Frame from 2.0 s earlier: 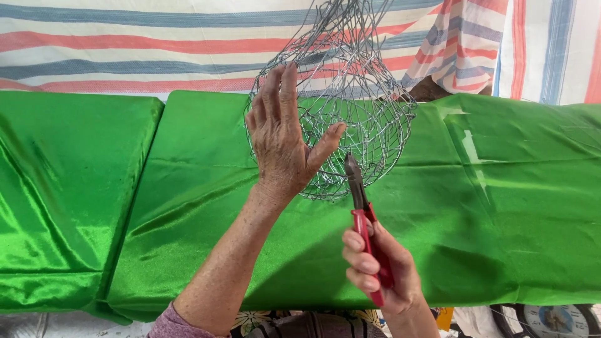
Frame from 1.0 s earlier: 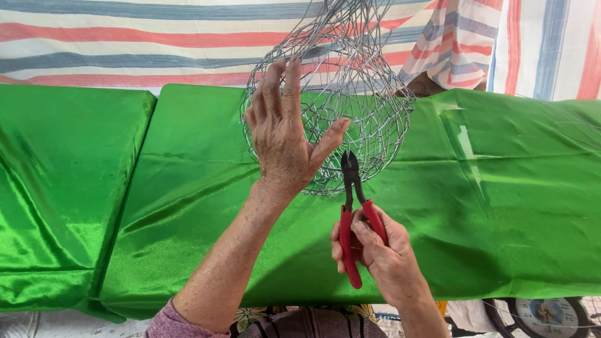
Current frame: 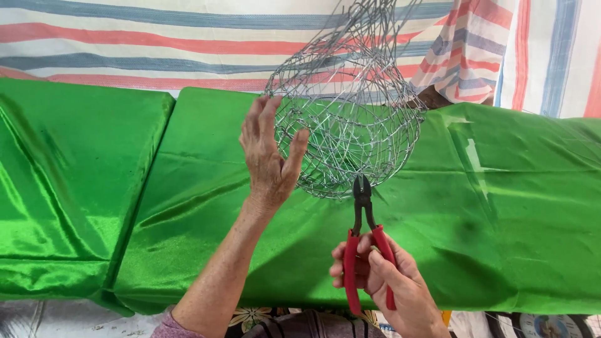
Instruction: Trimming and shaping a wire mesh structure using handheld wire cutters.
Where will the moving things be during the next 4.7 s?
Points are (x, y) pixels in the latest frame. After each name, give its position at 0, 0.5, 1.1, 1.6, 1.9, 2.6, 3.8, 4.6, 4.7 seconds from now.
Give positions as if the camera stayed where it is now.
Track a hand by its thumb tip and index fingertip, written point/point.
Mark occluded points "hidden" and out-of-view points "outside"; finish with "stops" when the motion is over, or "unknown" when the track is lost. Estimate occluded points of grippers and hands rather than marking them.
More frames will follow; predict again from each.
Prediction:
red-handled wire cutters: (365, 239) (350, 239) (335, 242) (323, 241) (325, 242) (321, 249) (337, 245) (322, 255) (318, 248)
left hand: (302, 131)/(278, 99) (307, 141)/(282, 107) (290, 145)/(264, 111) (281, 150)/(259, 118) (284, 150)/(259, 118) (291, 157)/(265, 124) (293, 159)/(269, 130) (282, 158)/(265, 132) (280, 156)/(268, 140)
right hand: (373, 255)/(358, 255) (359, 252)/(341, 250) (344, 253)/(331, 254) (330, 251)/(319, 252) (334, 253)/(320, 251) (330, 256)/(314, 253) (350, 244)/(335, 258) (329, 269)/(314, 266) (324, 263)/(311, 261)

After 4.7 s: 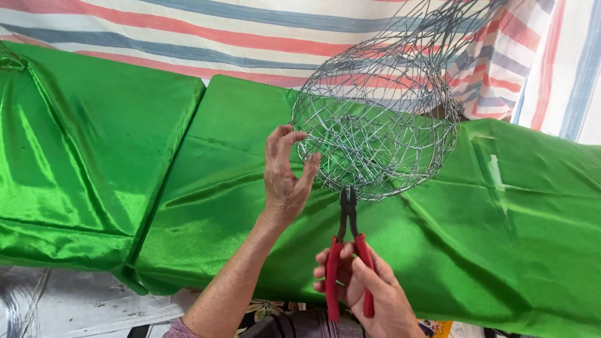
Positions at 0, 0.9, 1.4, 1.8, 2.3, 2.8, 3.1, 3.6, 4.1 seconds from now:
silver wire mesh basket: (377, 115) (376, 112) (377, 115) (377, 113) (376, 112) (381, 116) (381, 116) (381, 97) (398, 113)
red-handled wire cutters: (348, 247) (313, 201) (310, 200) (312, 201) (323, 204) (468, 204) (474, 176) (452, 157) (476, 153)
left hand: (316, 152)/(305, 136) (305, 158)/(308, 153) (307, 160)/(309, 156) (306, 159)/(310, 158) (306, 157)/(310, 159) (286, 142)/(281, 130) (281, 98)/(288, 102) (289, 76)/(290, 81) (311, 110)/(297, 108)
right hand: (353, 262)/(341, 259) (318, 206)/(304, 203) (317, 200)/(303, 201) (324, 196)/(304, 201) (337, 199)/(309, 205) (456, 216)/(443, 204) (468, 179)/(469, 175) (447, 163)/(446, 162) (471, 155)/(469, 154)

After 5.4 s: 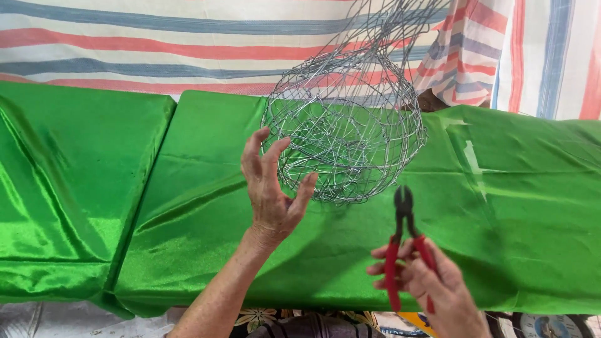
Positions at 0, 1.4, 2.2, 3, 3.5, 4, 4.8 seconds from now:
red-handled wire cutters: (407, 244) (340, 244) (325, 242) (331, 235) (441, 198) (424, 161) (418, 109)
left hand: (313, 170)/(288, 140) (299, 185)/(287, 172) (297, 181)/(287, 175) (295, 180)/(286, 179) (258, 144)/(258, 137) (263, 95)/(268, 102) (270, 164)/(255, 150)
right hand: (412, 262)/(395, 260) (350, 254)/(334, 255) (336, 249)/(320, 253) (342, 243)/(325, 244) (430, 210)/(427, 202) (418, 171)/(421, 165) (416, 110)/(412, 103)

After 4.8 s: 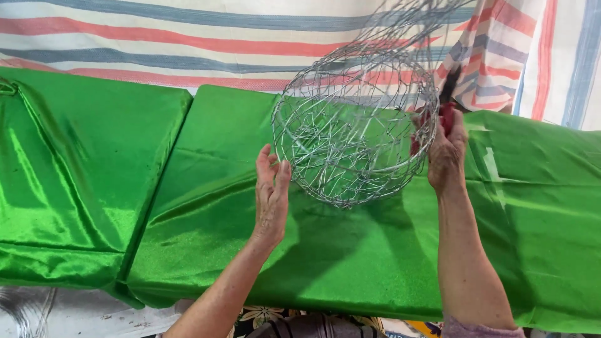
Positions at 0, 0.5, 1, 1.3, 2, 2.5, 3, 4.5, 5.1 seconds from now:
red-handled wire cutters: (439, 113) (420, 244) (379, 256) (385, 246) (385, 237) (391, 226) (389, 245) (367, 251) (369, 256)
left hand: (285, 162)/(269, 147) (323, 146)/(287, 97) (358, 136)/(327, 80) (358, 137)/(324, 81) (358, 160)/(312, 102) (348, 157)/(313, 104) (355, 164)/(313, 107) (364, 183)/(332, 131) (360, 181)/(333, 132)
right hand: (437, 113)/(434, 106) (422, 261)/(407, 262) (391, 269)/(372, 266) (398, 255)/(380, 255) (400, 245)/(382, 246) (401, 233)/(388, 235) (400, 260)/(387, 257) (362, 261)/(361, 261) (370, 271)/(362, 268)

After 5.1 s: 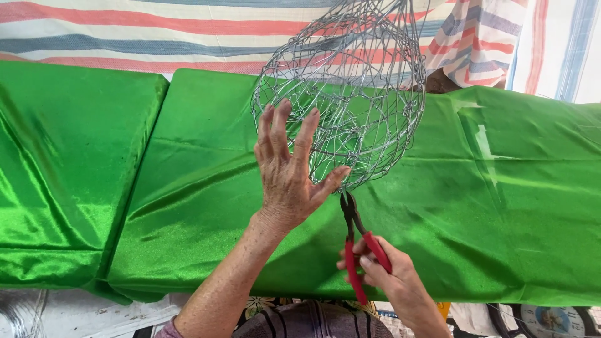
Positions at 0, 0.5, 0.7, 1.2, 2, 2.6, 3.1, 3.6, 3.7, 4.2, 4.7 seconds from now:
silver wire mesh basket: (341, 96) (341, 94) (340, 94) (339, 95) (341, 93) (339, 94) (344, 97) (346, 88) (343, 83) (332, 85) (333, 84)
red-handled wire cutters: (360, 243) (366, 240) (365, 233) (375, 225) (371, 226) (420, 223) (423, 155) (443, 140) (442, 122) (419, 94) (439, 180)
left hand: (347, 166)/(315, 114) (344, 163)/(314, 114) (342, 165)/(312, 114) (339, 165)/(313, 115) (338, 166)/(312, 117) (269, 120)/(253, 96) (256, 75)/(274, 87) (243, 86)/(263, 95) (243, 92)/(261, 98) (259, 121)/(264, 125) (263, 130)/(267, 125)
right hand: (360, 259)/(353, 256) (373, 253)/(361, 249) (371, 246)/(361, 242) (381, 238)/(372, 235) (378, 242)/(365, 239) (422, 240)/(415, 241) (421, 161)/(423, 155) (439, 151)/(443, 137) (438, 133)/(440, 122) (415, 106)/(417, 97) (434, 213)/(435, 189)

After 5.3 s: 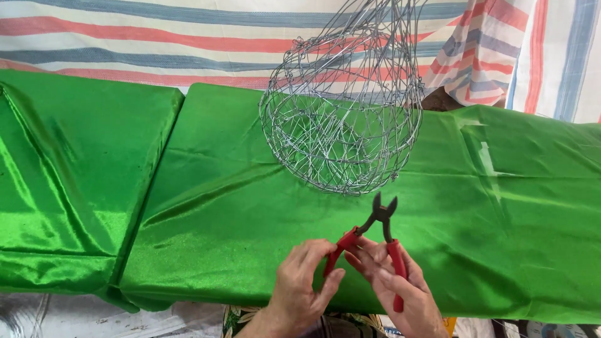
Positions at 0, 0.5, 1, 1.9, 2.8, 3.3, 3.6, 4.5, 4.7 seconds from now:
red-handled wire cutters: (374, 242) (370, 247) (348, 247) (342, 235) (339, 228) (339, 227) (339, 231) (346, 232) (350, 235)
left hand: (341, 268)/(337, 251) (311, 240)/(315, 235) (309, 182)/(291, 164) (315, 175)/(289, 143) (315, 175)/(291, 143) (316, 176)/(292, 145) stops
right hand: (378, 271)/(374, 263) (372, 267)/(367, 264) (358, 265)/(341, 251) (347, 251)/(334, 236) (339, 241)/(328, 231) (341, 239)/(330, 231) (340, 244)/(328, 235) (352, 239)/(339, 239) (357, 238)/(346, 241)

